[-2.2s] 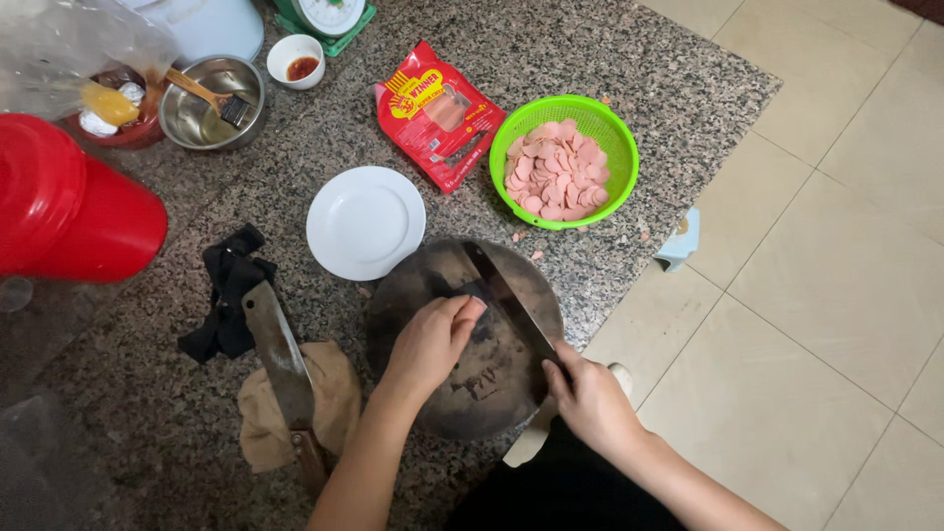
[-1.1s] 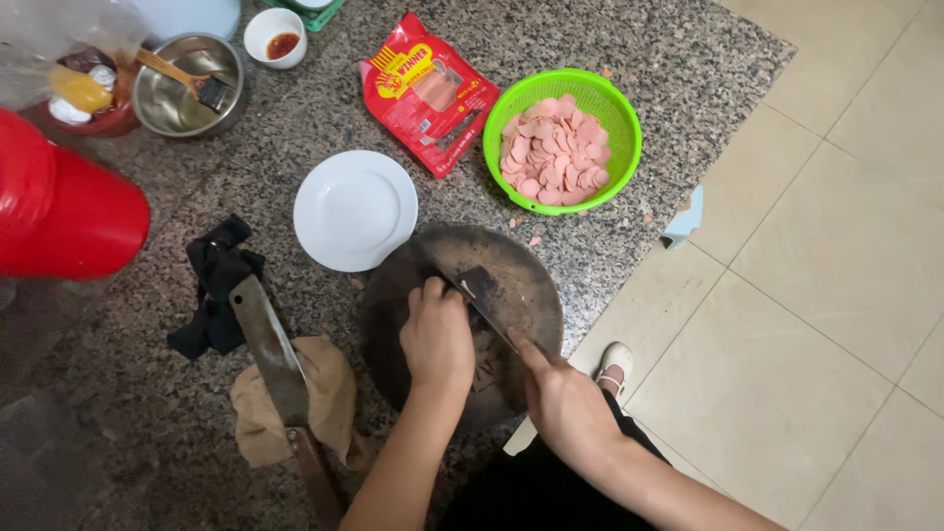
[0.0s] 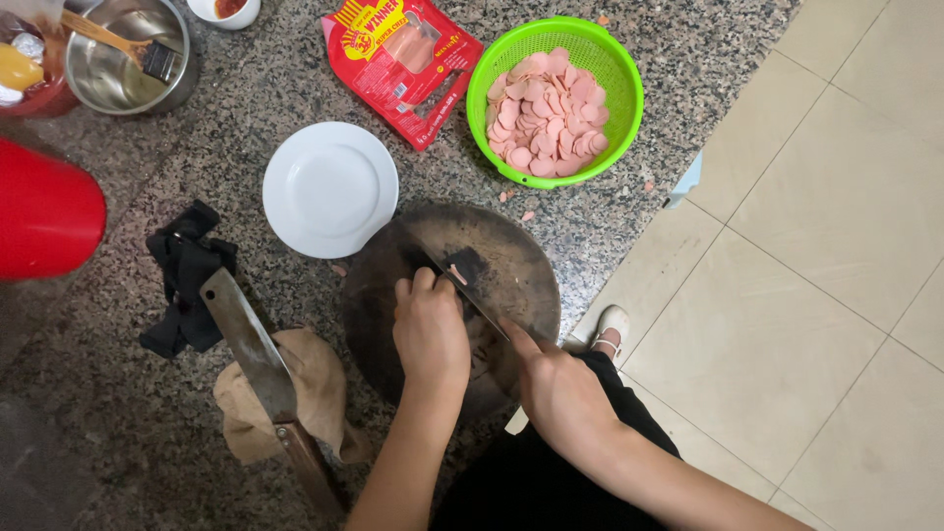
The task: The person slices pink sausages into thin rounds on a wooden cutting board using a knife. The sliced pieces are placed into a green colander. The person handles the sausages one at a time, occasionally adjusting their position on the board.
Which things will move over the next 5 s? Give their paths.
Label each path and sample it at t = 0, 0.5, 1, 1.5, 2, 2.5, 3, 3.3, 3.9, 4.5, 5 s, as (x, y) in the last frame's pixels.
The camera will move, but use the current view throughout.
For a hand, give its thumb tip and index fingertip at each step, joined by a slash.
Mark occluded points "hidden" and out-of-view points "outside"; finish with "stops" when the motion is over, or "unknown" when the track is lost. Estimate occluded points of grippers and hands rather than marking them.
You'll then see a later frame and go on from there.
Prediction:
kitchen knife with light wooden handle: (481, 310) (466, 289) (475, 307) (479, 309) (449, 273) (482, 313) (442, 269) (468, 300) (473, 303) (476, 308) (468, 294)
right hand: (540, 374)/(508, 318) (509, 340)/(486, 300) (528, 362)/(499, 310) (529, 363)/(500, 314) (490, 320)/(472, 289) (526, 368)/(503, 331) (490, 323)/(470, 286) (506, 348)/(487, 306) (511, 349)/(491, 306) (520, 364)/(494, 321) (510, 345)/(489, 309)

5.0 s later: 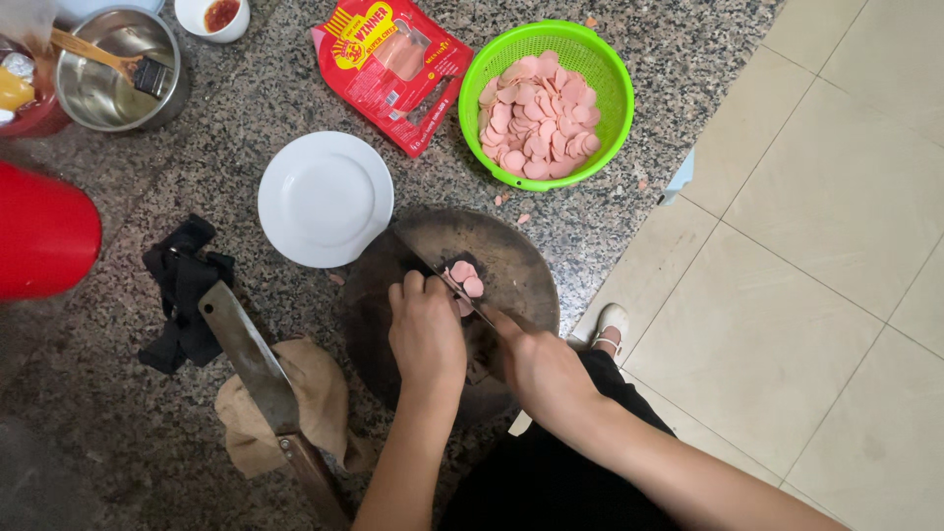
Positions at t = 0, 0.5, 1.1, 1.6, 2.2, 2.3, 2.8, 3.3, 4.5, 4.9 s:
kitchen knife with light wooden handle: (466, 298) (442, 277) (472, 306) (437, 272) (482, 319) (474, 312) (434, 272) (475, 315) (485, 292) (502, 299)
left hand: (446, 296)/(440, 304) (443, 293)/(442, 306) (438, 299)/(440, 302) (445, 298)/(439, 305) (440, 296)/(437, 303) (440, 298)/(438, 302) (444, 304)/(438, 304) (439, 299)/(434, 301) (478, 314)/(458, 306) (478, 318)/(459, 320)
right hand: (509, 347)/(487, 312) (498, 333)/(477, 306) (504, 356)/(487, 312) (483, 317)/(469, 296) (532, 369)/(503, 321) (522, 370)/(496, 315) (483, 316)/(467, 292) (533, 368)/(504, 324) (511, 328)/(508, 327) (531, 335)/(532, 314)

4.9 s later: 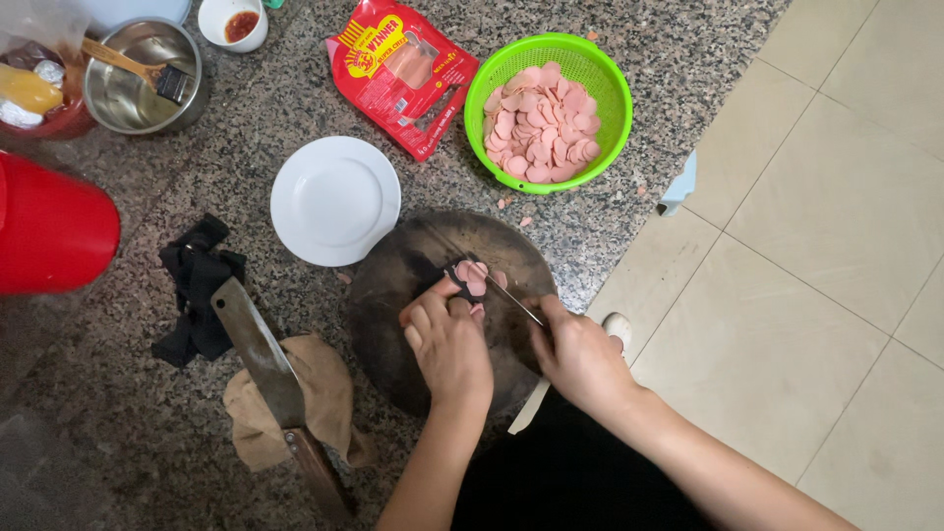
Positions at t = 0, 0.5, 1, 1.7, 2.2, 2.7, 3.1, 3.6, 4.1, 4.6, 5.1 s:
kitchen knife with light wooden handle: (504, 295) (519, 335) (516, 336) (515, 351) (508, 358) (515, 356) (550, 295) (492, 301) (490, 301) (490, 302) (478, 283)
pink sausage piece: hidden hidden hidden hidden (448, 301) (448, 301) (443, 303) (451, 275) hidden hidden hidden
handful of pink sausage slices: (472, 279) (474, 277) (480, 283) (480, 271) (499, 210) (533, 130) hidden hidden hidden hidden hidden
left hand: (481, 315)/(462, 316) (462, 262)/(455, 263) (486, 310)/(487, 299) (470, 293)/(475, 264) (495, 219)/(492, 237) (504, 128)/(525, 101) (448, 330)/(441, 289) (449, 276)/(455, 273) (448, 282)/(449, 292) stops
right hand: (532, 330)/(533, 311) (548, 365)/(537, 333) (542, 365)/(530, 337) (549, 377)/(535, 348) (545, 384)/(531, 356) (556, 387)/(539, 355) (567, 337)/(559, 309) (529, 346)/(511, 301) (546, 360)/(517, 308) (547, 360)/(520, 309) (512, 329)/(496, 289)

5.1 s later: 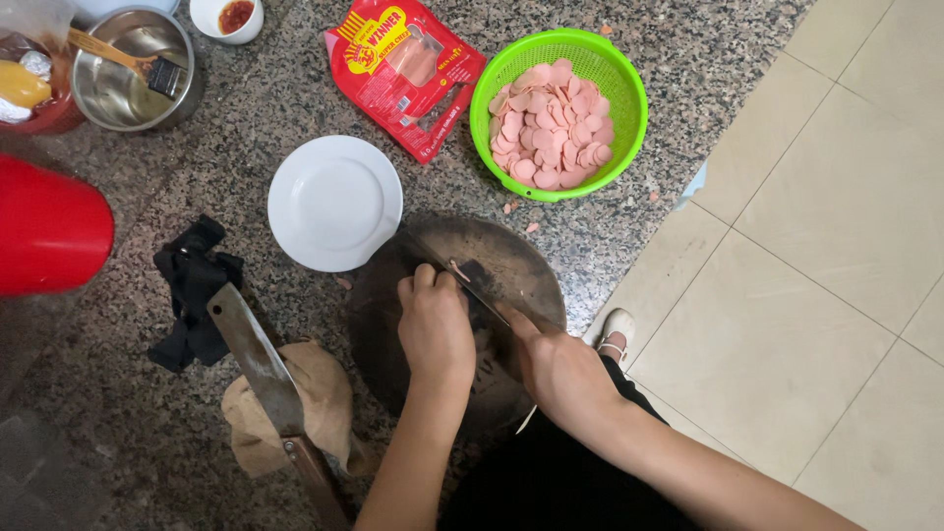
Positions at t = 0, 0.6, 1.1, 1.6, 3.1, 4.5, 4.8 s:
kitchen knife with light wooden handle: (481, 296) (449, 270) (490, 312) (459, 279) (461, 282) (447, 269) (487, 312)
right hand: (516, 345)/(500, 302) (500, 318)/(482, 290) (544, 369)/(519, 320) (509, 328)/(490, 302) (506, 333)/(491, 300) (495, 316)/(480, 290) (538, 368)/(515, 335)

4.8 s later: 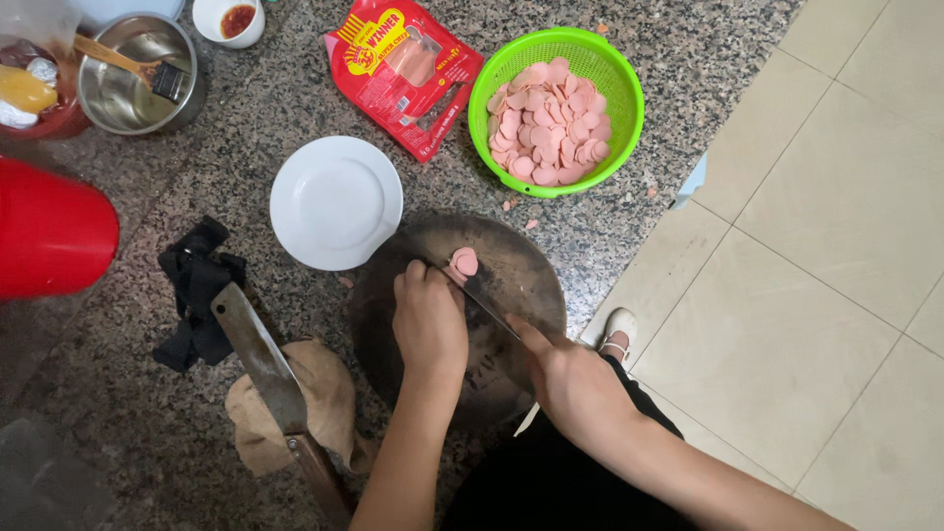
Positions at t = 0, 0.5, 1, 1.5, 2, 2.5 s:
kitchen knife with light wooden handle: (487, 307) (474, 295) (448, 265) (483, 307) (447, 268) (485, 307)
right hand: (538, 362)/(516, 329) (525, 342)/(500, 311) (497, 308)/(478, 286) (534, 361)/(512, 312) (495, 309)/(476, 286) (537, 357)/(512, 328)

